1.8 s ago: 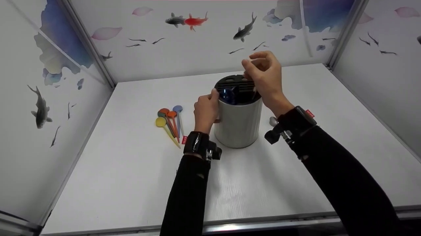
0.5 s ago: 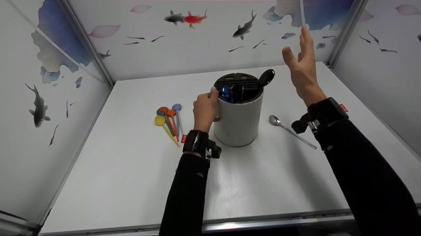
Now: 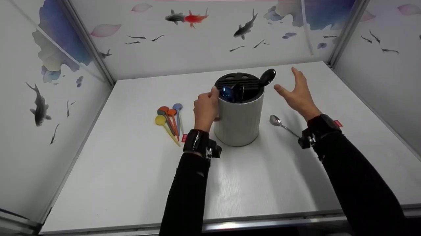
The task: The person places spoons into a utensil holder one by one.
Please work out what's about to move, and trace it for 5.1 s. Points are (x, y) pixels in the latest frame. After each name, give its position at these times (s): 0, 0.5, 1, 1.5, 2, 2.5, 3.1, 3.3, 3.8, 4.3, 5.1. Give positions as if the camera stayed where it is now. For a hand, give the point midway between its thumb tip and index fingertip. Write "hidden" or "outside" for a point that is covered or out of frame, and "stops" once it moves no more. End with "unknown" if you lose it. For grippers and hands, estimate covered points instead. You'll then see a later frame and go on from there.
silver metal spoon: (289, 130) (289, 130) (284, 129) (285, 129) (283, 123) (282, 109) (283, 104) (284, 97) (288, 71) (280, 58) (259, 75)
right hand: (286, 78) (280, 111) (281, 125) (286, 128) (279, 125) (278, 110) (280, 93) (284, 86) (291, 57) (281, 47) (256, 71)

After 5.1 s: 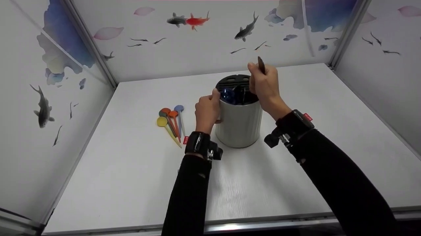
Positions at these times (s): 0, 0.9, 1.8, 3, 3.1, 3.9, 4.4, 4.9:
silver metal spoon: (259, 77) (246, 88) stops
yellow plastic spoon: (169, 132) (169, 132) (169, 132) (169, 132) (169, 132) (169, 132) (169, 132) (159, 131)
left hand: (222, 96) (222, 97) (222, 98) (220, 99) (220, 99) (180, 100) (167, 126) (165, 137)
right hand: (257, 73) (256, 51) (276, 71) (260, 90) stops

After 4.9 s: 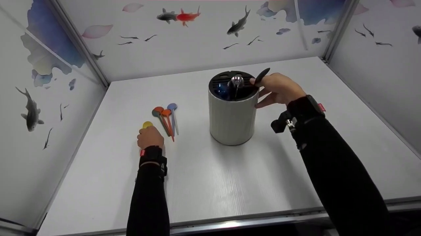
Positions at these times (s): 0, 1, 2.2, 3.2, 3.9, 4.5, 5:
yellow plastic spoon: (150, 131) (162, 112) (194, 68) (211, 73) (217, 85) stops
left hand: (158, 136) (171, 112) (197, 58) (220, 69) (211, 53) (196, 53) (188, 77)

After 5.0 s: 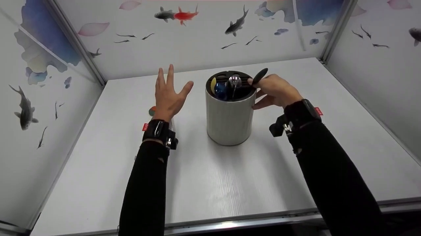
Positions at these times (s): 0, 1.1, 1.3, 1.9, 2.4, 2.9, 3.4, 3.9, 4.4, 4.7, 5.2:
orange plastic spoon: (165, 124) (165, 124) (167, 118) (165, 125) (162, 122) (165, 109) (177, 99) (193, 94) (196, 89) (199, 78) (203, 68)
left hand: (185, 76) (173, 127) (172, 128) (172, 133) (170, 129) (174, 115) (189, 98) (205, 86) (207, 76) (210, 63) (215, 53)

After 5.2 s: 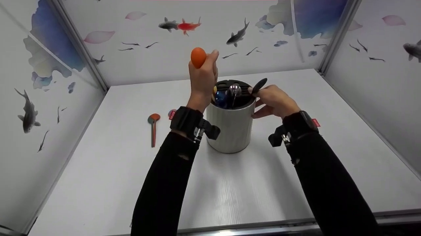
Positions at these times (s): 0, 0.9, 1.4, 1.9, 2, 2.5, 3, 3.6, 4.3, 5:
orange plastic spoon: (205, 77) (215, 86) (219, 91) stops
dark red plastic spoon: (155, 128) (155, 128) (155, 128) (155, 128) (155, 128) (155, 128) (155, 128) (163, 126) (167, 125) (177, 117)
left hand: (217, 63) (219, 61) (208, 65) (188, 80) (183, 85) (167, 113) (167, 135) (167, 133) (175, 132) (185, 106)

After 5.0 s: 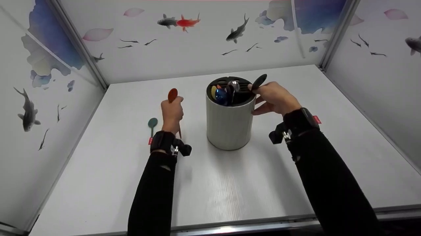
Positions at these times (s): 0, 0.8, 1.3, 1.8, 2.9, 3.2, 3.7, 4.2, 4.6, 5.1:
dark red plastic spoon: (176, 113) (192, 85) (200, 71) (210, 76) (215, 91) stops
left hand: (185, 103) (198, 74) (203, 58) (215, 72) (207, 67) (196, 75) (176, 96) (162, 117) (157, 133) (156, 135)

